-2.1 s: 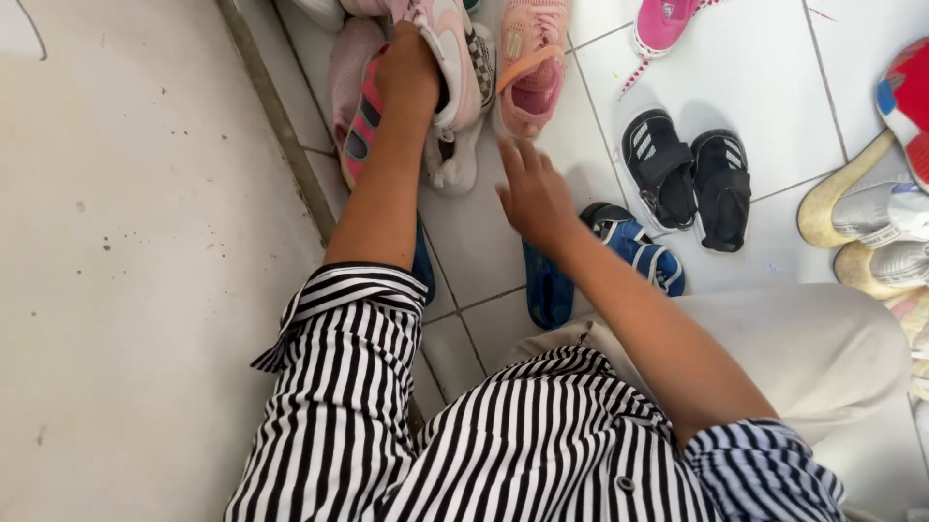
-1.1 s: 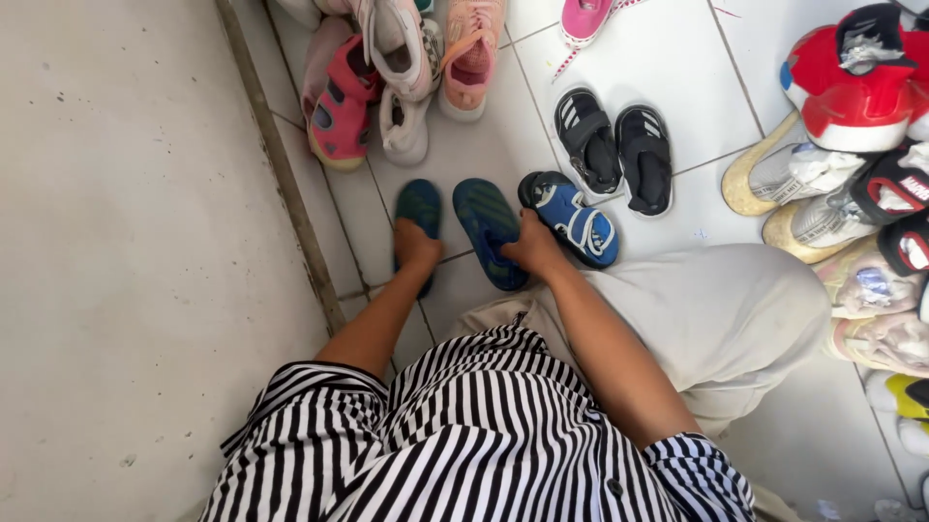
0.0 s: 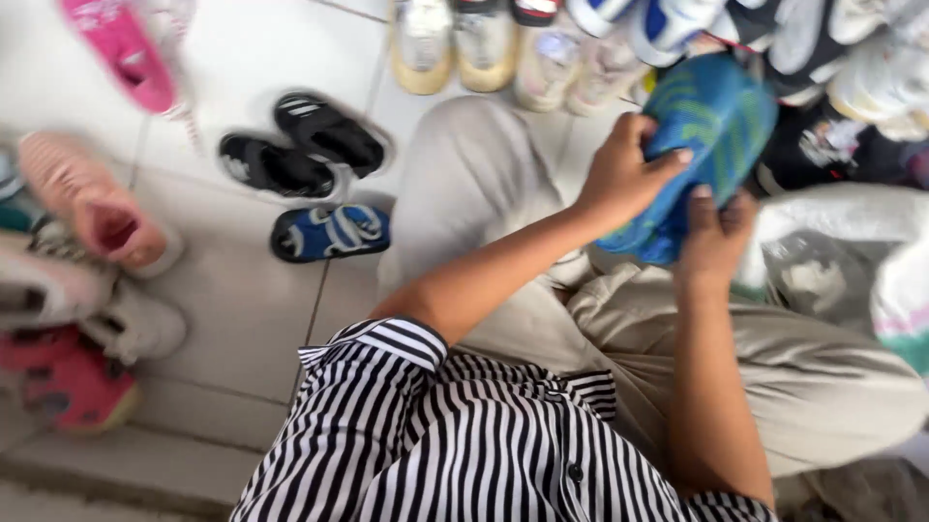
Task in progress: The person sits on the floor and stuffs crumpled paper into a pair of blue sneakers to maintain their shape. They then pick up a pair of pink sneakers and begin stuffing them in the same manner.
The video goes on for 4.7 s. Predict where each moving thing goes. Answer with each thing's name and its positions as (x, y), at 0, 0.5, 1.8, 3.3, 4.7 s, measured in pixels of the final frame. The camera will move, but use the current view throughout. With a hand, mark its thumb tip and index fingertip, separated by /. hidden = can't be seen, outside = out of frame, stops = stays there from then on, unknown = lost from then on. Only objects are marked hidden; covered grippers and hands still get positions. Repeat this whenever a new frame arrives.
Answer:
blue sneaker with green stripes: (671, 152) (618, 162) (609, 156) (599, 148) (584, 174)
blue sneaker with green stripes: (730, 145) (659, 182) (639, 187) (642, 195) (642, 195)
left hand: (685, 156)/(655, 135) (623, 170)/(604, 159) (625, 192)/(647, 177) (617, 200)/(649, 172) (917, 445)/outside
right hand: (704, 191)/(714, 182) (656, 191)/(663, 188) (639, 211)/(646, 209) (730, 250)/(738, 235) (870, 477)/(870, 475)

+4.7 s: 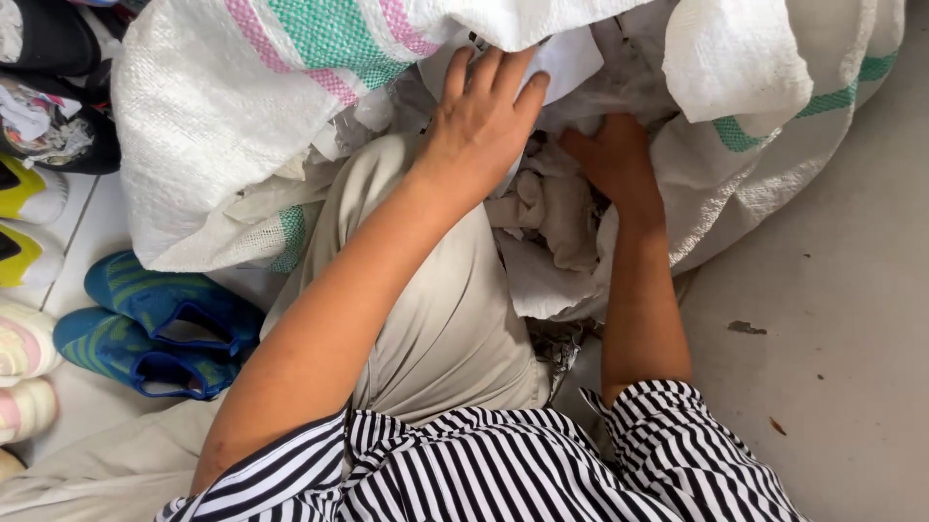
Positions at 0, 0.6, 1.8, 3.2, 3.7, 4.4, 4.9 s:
blue sneaker with green stripes: (174, 302) (174, 302) (174, 302) (174, 302) (169, 303) (159, 312) (149, 323)
crumpled white paper wad: hidden (524, 200) (155, 373) (162, 406) (209, 325) (220, 338) (218, 318)
left hand: (513, 102)/(537, 74) (495, 149)/(533, 144) (137, 391)/(94, 376) (41, 415)/(95, 411) (203, 320)/(150, 283) (182, 310)/(172, 290) (182, 317)/(180, 294)
right hand: (563, 134)/(568, 122) (502, 209)/(512, 206) (150, 396)/(172, 362) (180, 408)/(170, 383) (225, 337)/(208, 321) (181, 360)/(207, 320) (216, 323)/(188, 303)

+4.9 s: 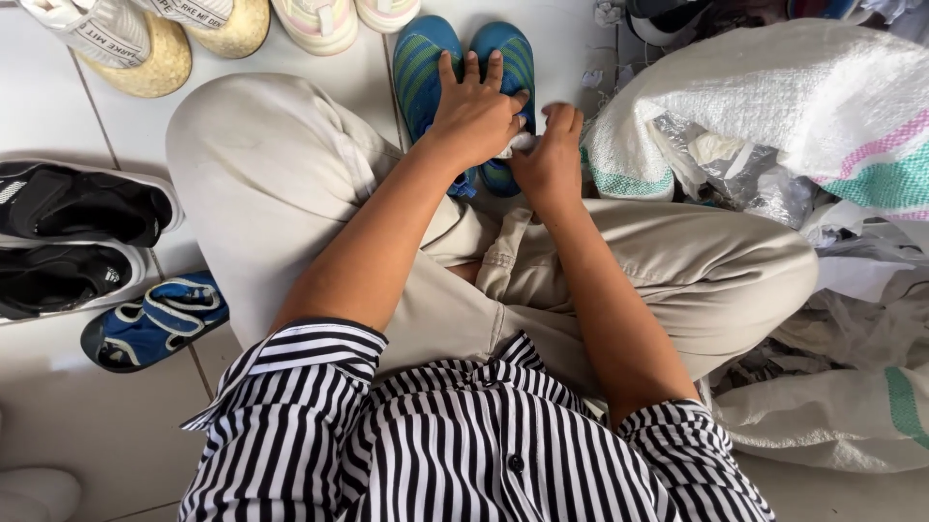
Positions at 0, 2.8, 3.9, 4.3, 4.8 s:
blue sneaker with green stripes: (507, 94) (547, 133) (519, 102) stops
cream tissue paper wad: hidden (775, 358) (862, 346) (885, 336) (654, 179)
left hand: (523, 119)/(522, 100) (604, 141)/(595, 145) (911, 360)/(880, 341) (925, 354)/(905, 332) (654, 196)/(648, 165)

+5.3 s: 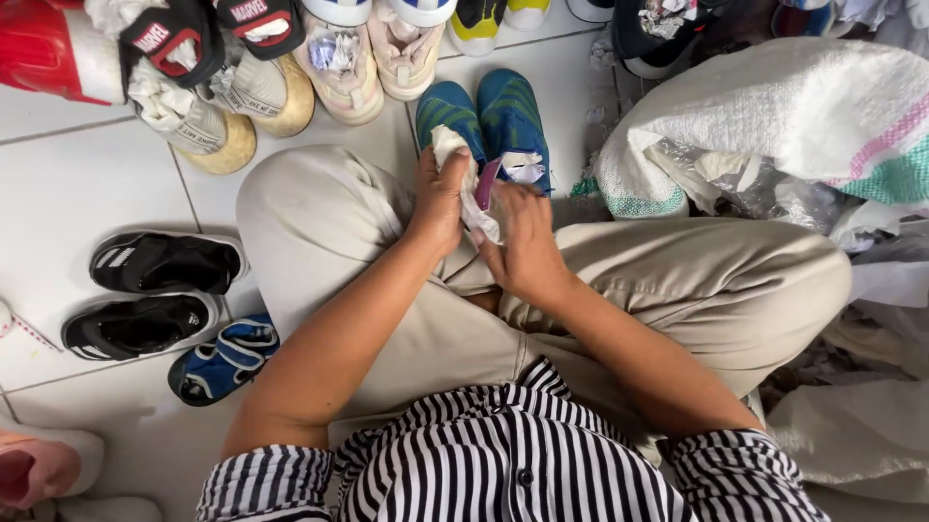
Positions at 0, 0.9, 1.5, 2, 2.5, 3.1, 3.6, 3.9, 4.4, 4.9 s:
cream tissue paper wad: (462, 177) (709, 266) (914, 306) hidden hidden hidden hidden hidden hidden hidden
small paper card: (488, 184) (821, 276) hidden hidden hidden hidden hidden hidden hidden hidden
rolled cream paper wad: hidden hidden hidden hidden hidden (807, 307) (849, 330) (904, 384) outside (520, 191)
left hand: (465, 147)/(456, 144) (765, 240)/(766, 203) outside (898, 322)/(912, 257) (815, 232)/(825, 251) (789, 266)/(831, 237) (901, 279)/(868, 238) outside (901, 324)/outside (540, 183)/(551, 185)
right hand: (471, 231)/(492, 184) (864, 268)/(849, 299) outside outside (897, 321)/(894, 311) (793, 307)/(805, 294) (820, 339)/(830, 328) (901, 396)/(904, 363) (919, 373)/outside (518, 259)/(548, 209)

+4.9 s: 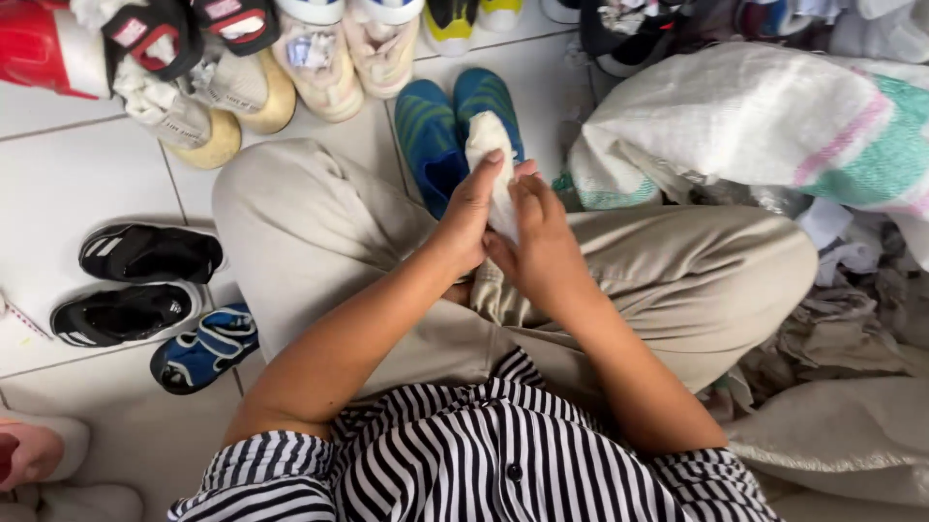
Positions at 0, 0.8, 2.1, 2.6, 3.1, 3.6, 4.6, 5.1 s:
blue sneaker with green stripes: (431, 145) (431, 145) (430, 136) (436, 134) (444, 137) (434, 131) (444, 129) (443, 137)
rolled cream paper wad: (493, 167) (485, 151) (462, 191) (456, 185) (460, 195) (466, 176) (451, 162) (447, 157)
left hand: (511, 158)/(527, 164) (516, 143)/(483, 111) (431, 172)/(413, 117) (443, 155)/(435, 127) (450, 157)/(442, 123) (458, 162)/(462, 139) (437, 165)/(462, 131) (420, 162)/(439, 154)
right hand: (492, 234)/(519, 183) (501, 208)/(503, 178) (477, 202)/(477, 179) (478, 209)/(462, 177) (465, 197)/(472, 173) (474, 182)/(476, 164) (470, 141)/(469, 138) (455, 174)/(461, 154)

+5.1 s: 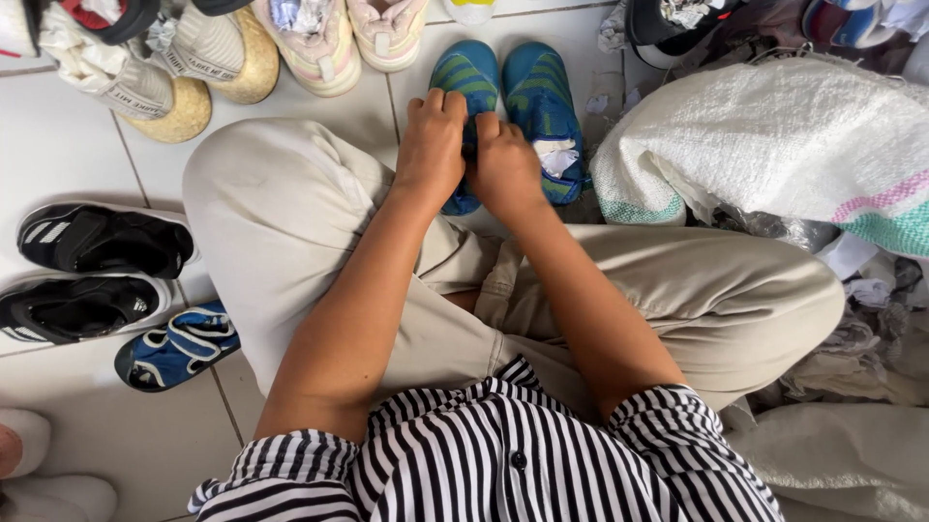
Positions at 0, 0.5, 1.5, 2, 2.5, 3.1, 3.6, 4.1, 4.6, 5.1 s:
blue sneaker with green stripes: (464, 109) (464, 96) (465, 103) (455, 92) (460, 109) stops
blue sneaker with green stripes: (546, 119) (543, 96) (537, 94) (532, 93) (528, 101) stops
crumpled greyish paper wad: hidden hidden hidden hidden (864, 338) (846, 344) (895, 324) outside (769, 259) (533, 209)
left hand: (436, 137)/(461, 130) (455, 138)/(468, 103) (521, 179)/(525, 166) (518, 188)/(527, 164) (900, 334)/outside (793, 336)/(843, 294) (915, 343)/(879, 274) outside/(913, 308) (789, 283)/(785, 273) (554, 173)/(562, 199)
right hand: (474, 152)/(484, 131) (553, 134)/(525, 97) (539, 135)/(568, 114) (537, 130)/(556, 112) (864, 348)/(905, 330) (855, 378)/(874, 349) (897, 386)/(925, 371) outside (748, 287)/(787, 262) (503, 256)/(571, 157)

